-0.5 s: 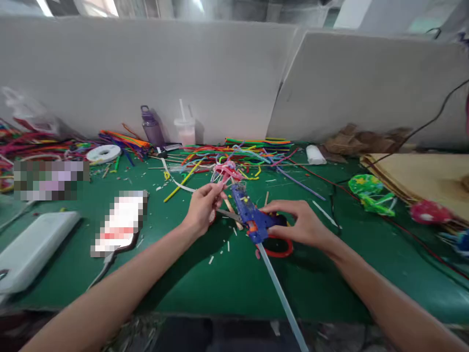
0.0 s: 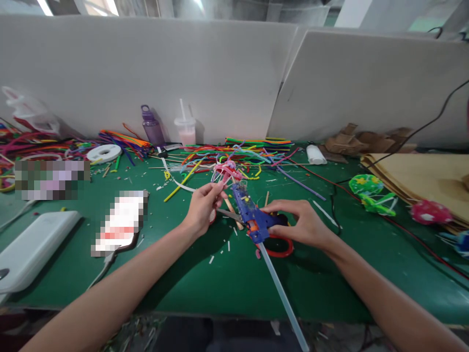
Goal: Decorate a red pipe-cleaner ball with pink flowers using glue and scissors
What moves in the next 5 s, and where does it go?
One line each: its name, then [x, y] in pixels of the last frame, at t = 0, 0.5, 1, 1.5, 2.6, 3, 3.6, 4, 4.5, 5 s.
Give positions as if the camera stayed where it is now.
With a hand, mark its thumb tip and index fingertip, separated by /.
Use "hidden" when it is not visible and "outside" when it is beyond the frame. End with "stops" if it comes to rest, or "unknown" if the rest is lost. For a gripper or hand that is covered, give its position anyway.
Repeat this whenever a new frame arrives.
red pipe-cleaner ornament with pink flowers: [229, 171] [229, 171] [228, 170] [219, 168] [197, 158] [201, 161] [233, 170] [233, 171] [232, 171] [213, 162]
blue hot glue gun: [255, 221] [256, 221] [264, 211] [293, 201] [292, 206] stops
left hand: [228, 182]/[226, 191] [228, 183]/[226, 192] [228, 182]/[226, 192] [218, 177]/[219, 184] [198, 167]/[200, 176] [203, 170]/[205, 178] [229, 182]/[225, 196] [231, 184]/[226, 197] [228, 182]/[225, 196] [214, 174]/[213, 184]
right hand: [264, 228]/[259, 215] [265, 229]/[260, 215] [271, 221]/[266, 205] [300, 205]/[296, 195] [210, 209]/[206, 211] [209, 208]/[208, 213] [250, 185]/[250, 187] [245, 186]/[244, 190] [249, 186]/[246, 189] [287, 160]/[281, 157]

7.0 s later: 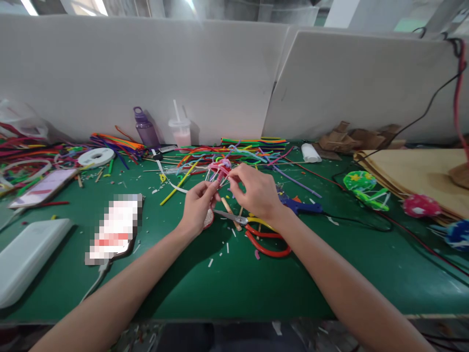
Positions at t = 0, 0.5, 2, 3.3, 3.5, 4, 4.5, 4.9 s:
right hand: [234, 179]/[229, 182] [231, 175]/[228, 175] [232, 184]/[228, 177] [229, 181]/[226, 184] [226, 182]/[225, 173] [284, 179]/[280, 181] [302, 217]/[294, 198] [295, 208]/[294, 201]

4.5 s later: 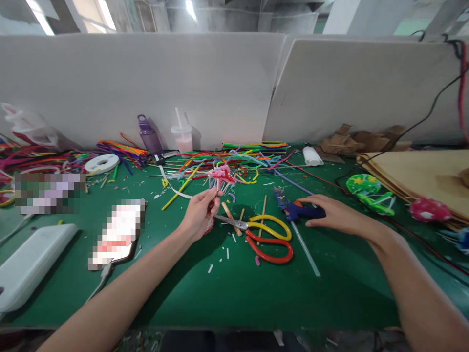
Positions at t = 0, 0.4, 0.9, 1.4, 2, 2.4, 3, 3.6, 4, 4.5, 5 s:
red pipe-cleaner ornament with pink flowers: [222, 174] [222, 174] [223, 177] [227, 178] [226, 179] [226, 178] [226, 179] [226, 179] [226, 178] [215, 172] [199, 163]
blue hot glue gun: [291, 210] [289, 207] [254, 224] [251, 229] [252, 228] [252, 229] [251, 229] [251, 229] [258, 216] [289, 206] [287, 209]
left hand: [220, 187]/[222, 195] [220, 187]/[222, 195] [224, 188]/[226, 196] [227, 191]/[228, 199] [227, 190]/[228, 198] [226, 191]/[228, 198] [226, 191]/[228, 198] [226, 191]/[228, 198] [226, 191]/[228, 198] [215, 186]/[219, 191] [203, 178]/[206, 183]
right hand: [304, 222]/[296, 203] [297, 213]/[296, 206] [263, 234]/[260, 215] [261, 240]/[257, 220] [262, 238]/[257, 221] [263, 236]/[257, 220] [263, 237]/[258, 220] [262, 238]/[259, 220] [270, 225]/[267, 208] [300, 213]/[299, 206] [211, 224]/[208, 229]

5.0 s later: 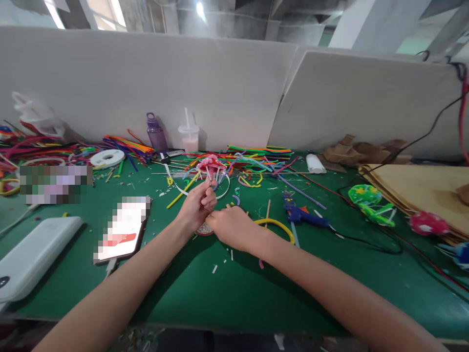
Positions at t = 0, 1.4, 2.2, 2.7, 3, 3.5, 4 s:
red pipe-cleaner ornament with pink flowers: [210, 163] [208, 161] [208, 161] [213, 169] [224, 173] [226, 175] [213, 172]
left hand: [212, 178]/[215, 183] [210, 176]/[212, 179] [210, 175]/[212, 180] [215, 178]/[218, 185] [224, 185]/[227, 191] [227, 186]/[228, 194] [218, 182]/[219, 186]
right hand: [217, 223]/[213, 228] [203, 225]/[205, 228] [206, 225]/[205, 226] [237, 182]/[234, 184] [237, 181]/[235, 180] [236, 180]/[237, 182] [215, 209]/[220, 213]

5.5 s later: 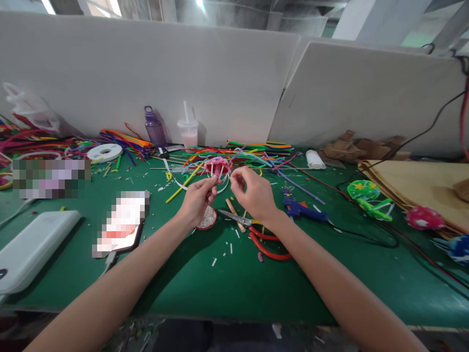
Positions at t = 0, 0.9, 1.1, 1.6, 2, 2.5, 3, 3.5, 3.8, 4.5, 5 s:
red pipe-cleaner ornament with pink flowers: [217, 165] [226, 169] [226, 169] [224, 170] [226, 170] [226, 169] [225, 170] [223, 167] [218, 164] [215, 164] [219, 165]
left hand: [219, 176]/[222, 183] [227, 181]/[228, 189] [227, 182]/[228, 190] [227, 181]/[226, 191] [227, 182]/[226, 191] [227, 182]/[226, 191] [227, 183]/[224, 192] [225, 181]/[223, 191] [222, 178]/[217, 192] [216, 176]/[215, 187] [220, 177]/[216, 192]
right hand: [233, 179]/[230, 180] [235, 175]/[234, 176] [235, 174]/[235, 172] [235, 177]/[234, 172] [233, 176]/[241, 170] [233, 176]/[236, 163] [234, 176]/[234, 171] [238, 172]/[237, 171] [226, 179]/[223, 177] [226, 184]/[224, 185] [230, 176]/[234, 184]

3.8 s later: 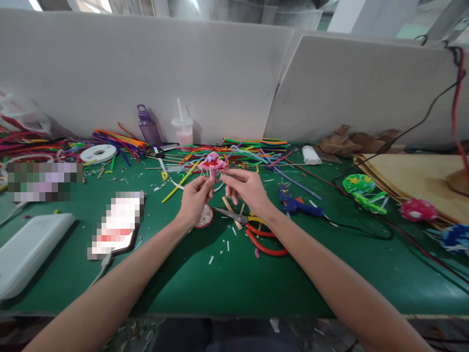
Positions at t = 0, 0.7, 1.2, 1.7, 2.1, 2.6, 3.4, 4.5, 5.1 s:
red pipe-cleaner ornament with pink flowers: [213, 162] [209, 162] [213, 164] [215, 164] [214, 166] [219, 171] [221, 172] [219, 177] [221, 173]
left hand: [216, 177]/[212, 191] [211, 175]/[211, 186] [214, 176]/[211, 190] [216, 179]/[212, 194] [210, 179]/[208, 194] [213, 177]/[214, 179] [212, 175]/[213, 177] [206, 169]/[214, 171] [213, 174]/[218, 175]
right hand: [220, 177]/[218, 176] [221, 182]/[219, 183] [224, 174]/[229, 182] [226, 174]/[231, 181] [231, 163]/[231, 179] [232, 170]/[240, 178] [232, 170]/[242, 181] [231, 174]/[239, 181] [232, 172]/[240, 178]

